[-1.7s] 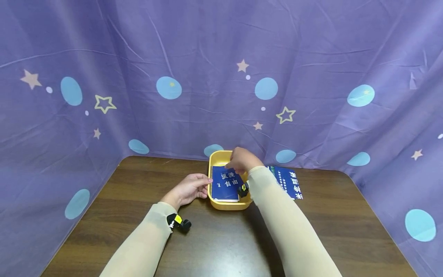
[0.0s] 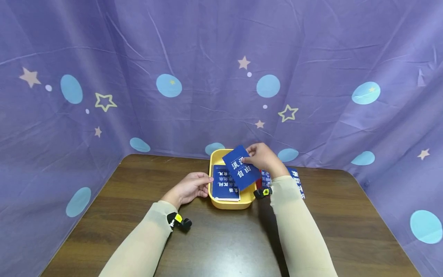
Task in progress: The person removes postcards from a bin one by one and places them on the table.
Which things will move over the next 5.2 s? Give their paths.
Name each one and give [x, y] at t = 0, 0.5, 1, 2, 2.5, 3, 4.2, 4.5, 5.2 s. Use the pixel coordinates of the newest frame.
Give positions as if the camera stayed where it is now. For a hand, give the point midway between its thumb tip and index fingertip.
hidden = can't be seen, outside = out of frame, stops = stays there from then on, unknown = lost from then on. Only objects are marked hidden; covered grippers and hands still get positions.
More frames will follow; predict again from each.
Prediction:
blue postcard with four large white characters in a square: [242, 167] [262, 166] [286, 162] [294, 178] [293, 181] stops
right hand: [238, 158] [260, 158] [285, 154] [293, 173] [294, 179] [294, 177] [261, 157] [243, 158] [224, 170]

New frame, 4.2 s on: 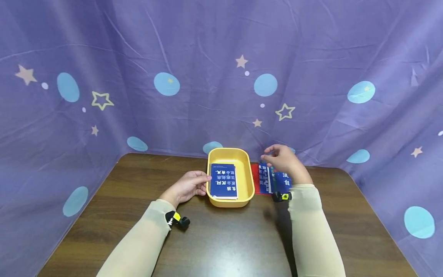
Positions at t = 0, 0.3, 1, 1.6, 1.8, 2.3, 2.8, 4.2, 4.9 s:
blue postcard with several rows of white text: [224, 180] [224, 180] [224, 180] [226, 180] [225, 177] [231, 169] [246, 164] [296, 174] [292, 179]
right hand: [258, 156] [241, 157] [222, 168] [221, 174] [224, 170] [232, 161] [246, 153] [297, 165] [292, 174]

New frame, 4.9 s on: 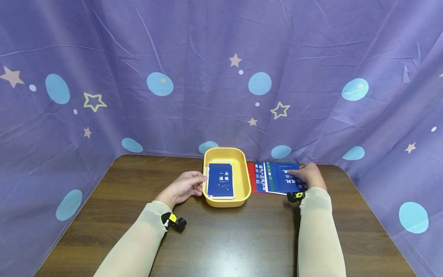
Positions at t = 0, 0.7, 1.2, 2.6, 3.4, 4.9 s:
blue postcard with small white characters and star specks: [221, 180] [221, 180] [221, 180] [221, 180] [219, 181] [239, 161]
right hand: [289, 173] [287, 174] [287, 174] [238, 158] [217, 171] [241, 153]

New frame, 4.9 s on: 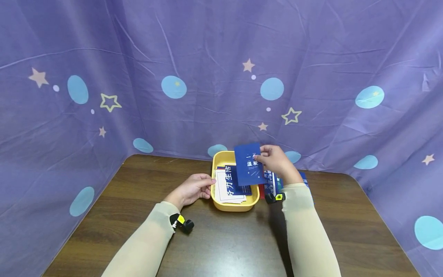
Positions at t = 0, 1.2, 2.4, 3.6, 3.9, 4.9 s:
blue postcard with small white characters and star specks: [249, 165] [304, 170] [303, 182] [300, 185] stops
right hand: [251, 157] [302, 162] [303, 176] [302, 182] [303, 179] [236, 160]

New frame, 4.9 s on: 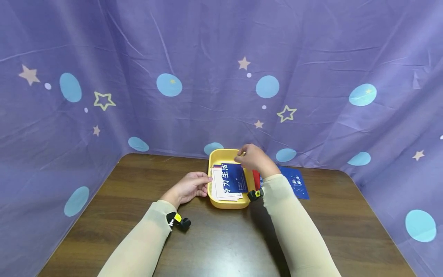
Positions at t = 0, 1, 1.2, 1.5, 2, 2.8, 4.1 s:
blue postcard with large white lettering along one edge: [235, 178] [230, 181] [228, 180] [228, 178] [232, 172] [264, 163] [301, 178]
right hand: [233, 158] [221, 173] [223, 170] [226, 166] [231, 162] [263, 154] [300, 170]

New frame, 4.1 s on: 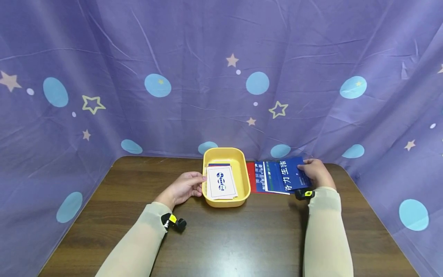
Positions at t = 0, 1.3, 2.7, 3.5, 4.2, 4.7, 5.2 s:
blue postcard with large white lettering along one edge: [295, 174] [293, 178] [281, 180] stops
white postcard with blue emblem and thin border: [221, 182] [221, 182] [221, 182] [221, 182] [218, 184] [220, 179] [227, 167]
right hand: [295, 165] [293, 176] [248, 152] [217, 164] [217, 176] [220, 163] [227, 157]

